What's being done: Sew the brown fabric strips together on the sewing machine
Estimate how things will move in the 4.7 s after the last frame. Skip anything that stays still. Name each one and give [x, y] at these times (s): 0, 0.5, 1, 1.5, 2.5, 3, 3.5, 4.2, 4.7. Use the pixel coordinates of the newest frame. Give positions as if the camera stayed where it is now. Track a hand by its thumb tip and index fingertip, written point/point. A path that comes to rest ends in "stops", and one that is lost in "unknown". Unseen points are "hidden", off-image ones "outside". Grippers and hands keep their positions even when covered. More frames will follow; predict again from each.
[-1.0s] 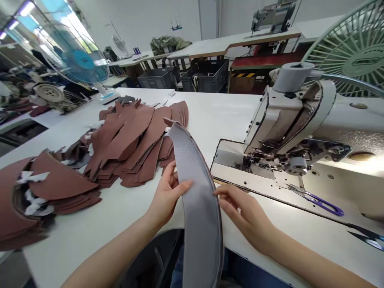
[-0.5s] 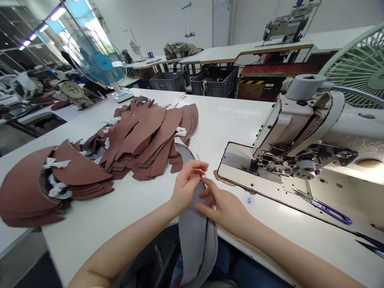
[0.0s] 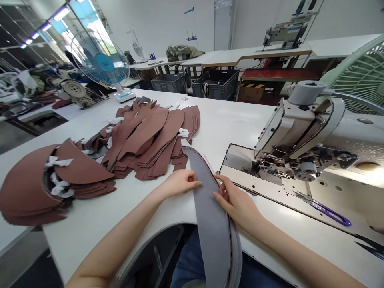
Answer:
sewn brown panel with grey backing: [213, 220] [222, 207] [225, 193] [220, 178] [179, 184] hidden hidden hidden hidden
long curved brown fabric strip: hidden hidden hidden hidden hidden [186, 130] [182, 134] [234, 204] [223, 207]
left hand: [203, 182]/[193, 184] [199, 167]/[204, 166] [221, 190]/[200, 153] [189, 158]/[195, 159] unknown
right hand: [216, 194]/[213, 180] [226, 180]/[221, 170] [222, 183]/[214, 190] [239, 168]/[250, 186] [183, 207]/[175, 199] [185, 150]/[178, 148] [177, 144]/[171, 145] [249, 220]/[228, 205] [233, 213]/[221, 197]

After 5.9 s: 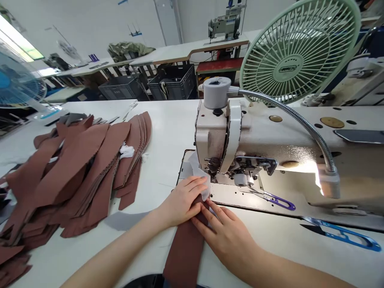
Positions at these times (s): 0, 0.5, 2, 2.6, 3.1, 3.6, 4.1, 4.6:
long curved brown fabric strip: [188, 240] [189, 242] [188, 247] [186, 252] [186, 245] [187, 243] [191, 235] [194, 209]
narrow brown strip with grey backing: [162, 212] [161, 213] [166, 208] [184, 206] [188, 202] [192, 200] [198, 198] [205, 183]
left hand: [196, 201]/[209, 191] [196, 199]/[209, 190] [205, 190]/[205, 195] [204, 201]/[212, 191] [205, 197]/[209, 190] [203, 202]/[213, 191] [201, 207]/[213, 194] [203, 196]/[207, 199]
right hand: [204, 231]/[194, 217] [205, 230]/[194, 215] [203, 237]/[195, 218] [204, 230]/[199, 218] [207, 231]/[200, 214] [204, 229]/[199, 213] [204, 229]/[199, 214] [194, 232]/[190, 218]

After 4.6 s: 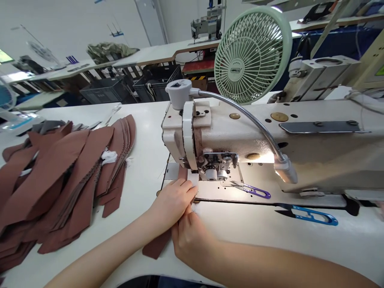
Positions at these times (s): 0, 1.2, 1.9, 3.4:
long curved brown fabric strip: [177, 208] [182, 176] [185, 171] [176, 139]
narrow brown strip with grey backing: [189, 182] [193, 176] [193, 174] [181, 132]
left hand: [187, 195]/[191, 197] [186, 192]/[189, 193] [187, 188]/[190, 192] [190, 169]/[193, 175]
right hand: [179, 231]/[175, 218] [186, 221]/[182, 207] [191, 214]/[185, 203] [188, 197]/[185, 180]

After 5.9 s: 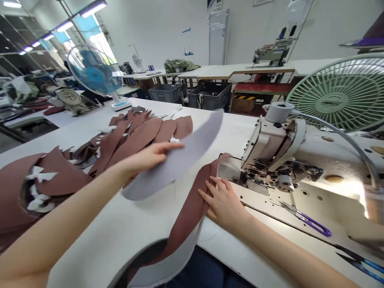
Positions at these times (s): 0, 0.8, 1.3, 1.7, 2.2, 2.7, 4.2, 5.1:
long curved brown fabric strip: [189, 212] [199, 209] [220, 238] [225, 235] [226, 235] [228, 234] [226, 229] [224, 225]
narrow brown strip with grey backing: [198, 222] [209, 212] [235, 246] [241, 245] [242, 245] [245, 244] [241, 239] [236, 233]
crescent brown piece with grey backing: hidden [185, 164] [199, 167] [204, 167] [206, 164] [207, 163] hidden [207, 172]
right hand: [206, 206]/[199, 190] [217, 193]/[212, 175] [231, 233]/[216, 210] [233, 229]/[220, 213] [234, 230]/[221, 214] [239, 225]/[226, 211] [238, 221]/[227, 202] [231, 226]/[231, 201]

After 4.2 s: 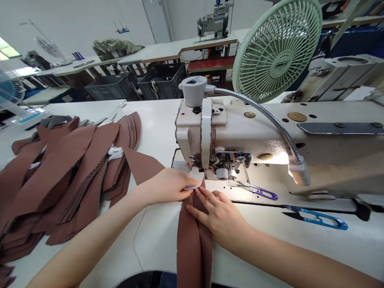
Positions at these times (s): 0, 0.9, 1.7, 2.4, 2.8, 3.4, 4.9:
long curved brown fabric strip: [190, 240] [185, 239] [182, 236] [179, 242] [181, 234] [190, 216] [191, 185]
narrow brown strip with grey backing: [206, 242] [199, 241] [194, 241] [191, 246] [191, 236] [199, 221] hidden
crescent brown piece with grey backing: hidden [157, 183] [164, 188] [175, 194] [182, 183] [185, 172] [179, 152]
right hand: [201, 223]/[188, 206] [196, 232]/[192, 203] [196, 224]/[193, 207] [199, 223]/[194, 210] [200, 218]/[195, 206] [205, 216]/[203, 217] [203, 202]/[196, 193]

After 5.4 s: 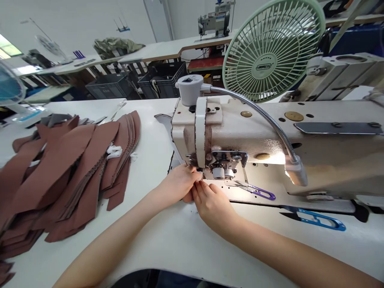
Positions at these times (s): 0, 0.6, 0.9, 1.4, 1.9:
long curved brown fabric strip: [187, 176] [183, 163] [185, 154] [183, 141] [181, 136]
crescent brown piece with grey backing: [175, 148] [174, 142] [174, 137] stops
left hand: [189, 181]/[192, 186] [193, 179]/[192, 184] [192, 173]/[193, 180] [191, 168]/[191, 175] [194, 169]/[193, 175]
right hand: [199, 196]/[193, 187] [193, 204]/[187, 191] [187, 203]/[188, 184] stops

